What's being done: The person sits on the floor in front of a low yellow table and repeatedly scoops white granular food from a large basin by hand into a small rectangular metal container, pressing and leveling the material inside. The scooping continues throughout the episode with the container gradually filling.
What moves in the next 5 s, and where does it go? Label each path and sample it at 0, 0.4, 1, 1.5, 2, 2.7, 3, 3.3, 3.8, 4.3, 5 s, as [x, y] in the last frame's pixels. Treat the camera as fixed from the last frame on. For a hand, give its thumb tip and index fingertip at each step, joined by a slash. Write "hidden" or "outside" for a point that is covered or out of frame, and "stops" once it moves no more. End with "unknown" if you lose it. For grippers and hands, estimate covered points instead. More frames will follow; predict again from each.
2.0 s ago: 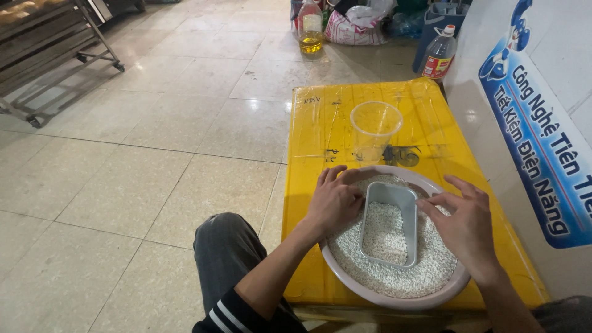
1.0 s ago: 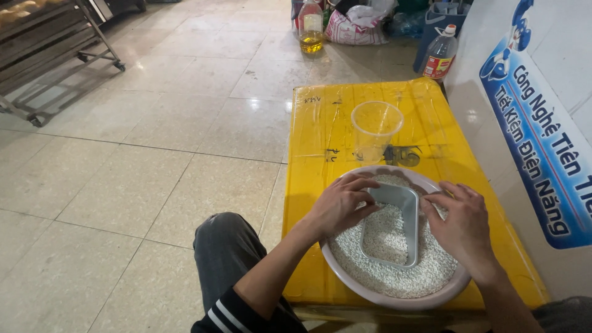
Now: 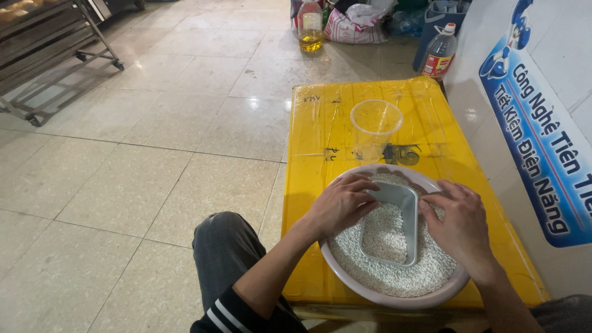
left hand: [379, 207]/[380, 202] [374, 198]/[376, 193] [362, 197]/[359, 201] [362, 189]/[361, 192] [372, 197]/[373, 194] [360, 198]/[357, 204] [362, 197]/[359, 200] [360, 194]/[360, 196] [376, 204]/[378, 200] [367, 194]/[367, 192] [362, 200]/[361, 204]
right hand: [421, 207]/[423, 196] [419, 216]/[418, 206] [416, 206]/[419, 200] [423, 204]/[424, 192] [420, 211]/[421, 198] [420, 207]/[423, 202] [407, 218]/[409, 209] [406, 216]/[402, 205] [419, 214]/[417, 204] [421, 210]/[422, 201] [410, 214]/[408, 203]

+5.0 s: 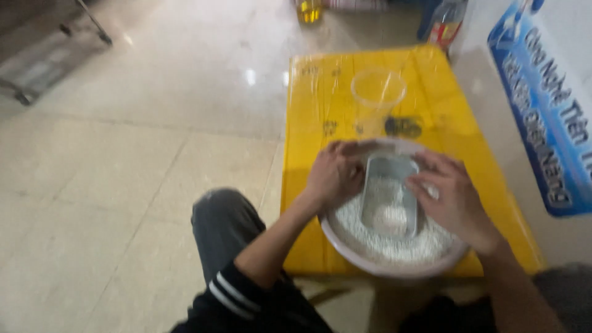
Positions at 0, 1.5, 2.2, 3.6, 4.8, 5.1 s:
left hand: [363, 175]/[362, 179] [365, 172]/[364, 175] [380, 177]/[381, 173] [383, 182]/[377, 175] [363, 171]/[364, 175] [364, 164]/[361, 167]
right hand: [411, 189]/[410, 178] [419, 177]/[425, 171] [419, 187]/[421, 180] [426, 175]/[432, 169] [418, 176]/[421, 168] [427, 171]/[431, 165]

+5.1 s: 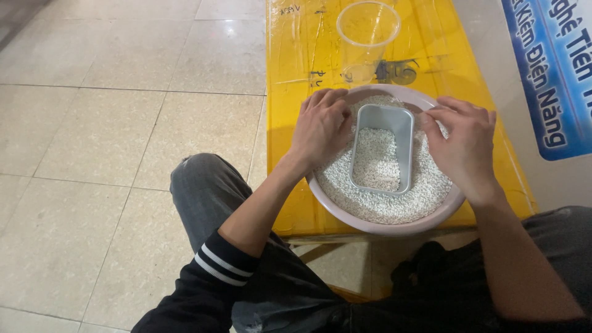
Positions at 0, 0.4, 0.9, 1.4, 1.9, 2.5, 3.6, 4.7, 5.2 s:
left hand: [352, 116]/[349, 119] [362, 120]/[363, 115] [351, 126]/[350, 131] [354, 116]/[352, 118] [361, 120]/[365, 109] [353, 126]/[353, 131] [360, 121]/[363, 108] [351, 130]/[351, 125] [350, 116]/[347, 113]
right hand: [420, 118]/[425, 112] [415, 135]/[416, 127] [411, 127]/[415, 118] [418, 122]/[420, 111] [414, 138]/[415, 129] [406, 132]/[406, 120] [418, 133]/[421, 128] [420, 132]/[423, 129] [409, 109]/[412, 107]

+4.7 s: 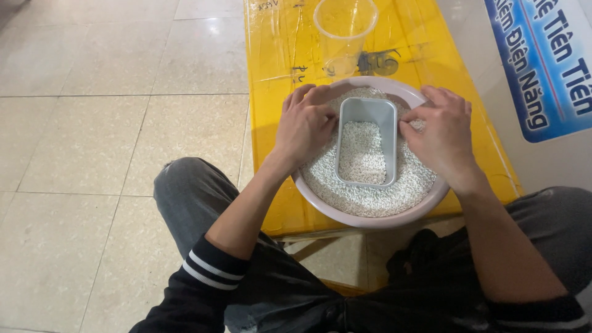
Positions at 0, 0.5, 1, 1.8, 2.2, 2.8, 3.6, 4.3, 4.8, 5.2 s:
left hand: [335, 123]/[335, 118] [333, 110]/[330, 107] [366, 104]/[360, 106] [336, 110]/[337, 118] [347, 97]/[343, 99] [336, 115]/[334, 110] [334, 107]/[334, 104] [335, 108]/[333, 116] [337, 111]/[334, 111] [336, 99]/[332, 100]
right hand: [404, 121]/[406, 118] [391, 99]/[393, 96] [408, 111]/[410, 109] [395, 113]/[397, 107] [405, 109]/[407, 103] [407, 119]/[410, 116] [397, 110]/[396, 109] [400, 123]/[403, 120] [394, 115]/[394, 106] [403, 108]/[406, 100]

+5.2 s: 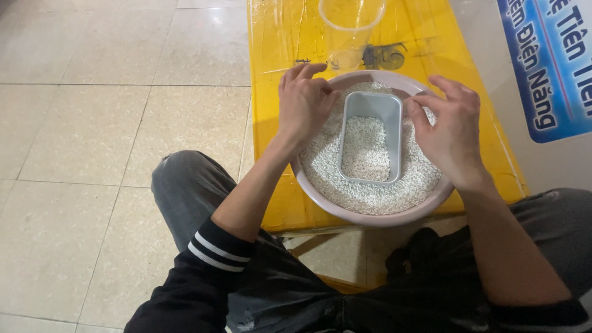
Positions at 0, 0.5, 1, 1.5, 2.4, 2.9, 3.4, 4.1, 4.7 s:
left hand: [340, 93]/[335, 94] [339, 95]/[335, 95] [338, 107]/[337, 103] [361, 101]/[357, 99] [339, 106]/[337, 102] [369, 113]/[369, 112] [337, 109]/[337, 112] [347, 90]/[341, 91] [340, 95]/[337, 93]
right hand: [408, 104]/[412, 96] [406, 124]/[405, 117] [406, 109]/[411, 107] [411, 112]/[413, 110] [402, 109]/[404, 108] [403, 123]/[404, 112] [405, 108]/[410, 106] [409, 107]/[411, 101] [404, 121]/[408, 116]

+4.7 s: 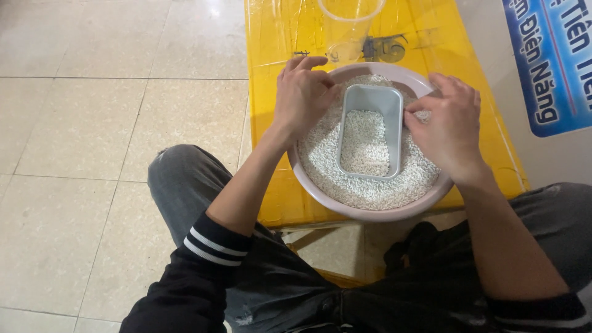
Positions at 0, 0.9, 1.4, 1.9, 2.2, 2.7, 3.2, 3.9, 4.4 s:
left hand: [340, 88]/[337, 86] [345, 81]/[340, 82] [340, 94]/[334, 99] [340, 94]/[336, 95] [339, 84]/[338, 82] [363, 95]/[359, 95] [362, 112]/[356, 114] [343, 98]/[337, 105] [339, 96]/[335, 98]
right hand: [405, 115]/[409, 109] [407, 99]/[413, 92] [405, 115]/[407, 109] [407, 107]/[414, 101] [398, 105]/[399, 97] [408, 106]/[409, 97] [412, 107]/[407, 98] [404, 120]/[405, 114] [408, 104]/[421, 104]

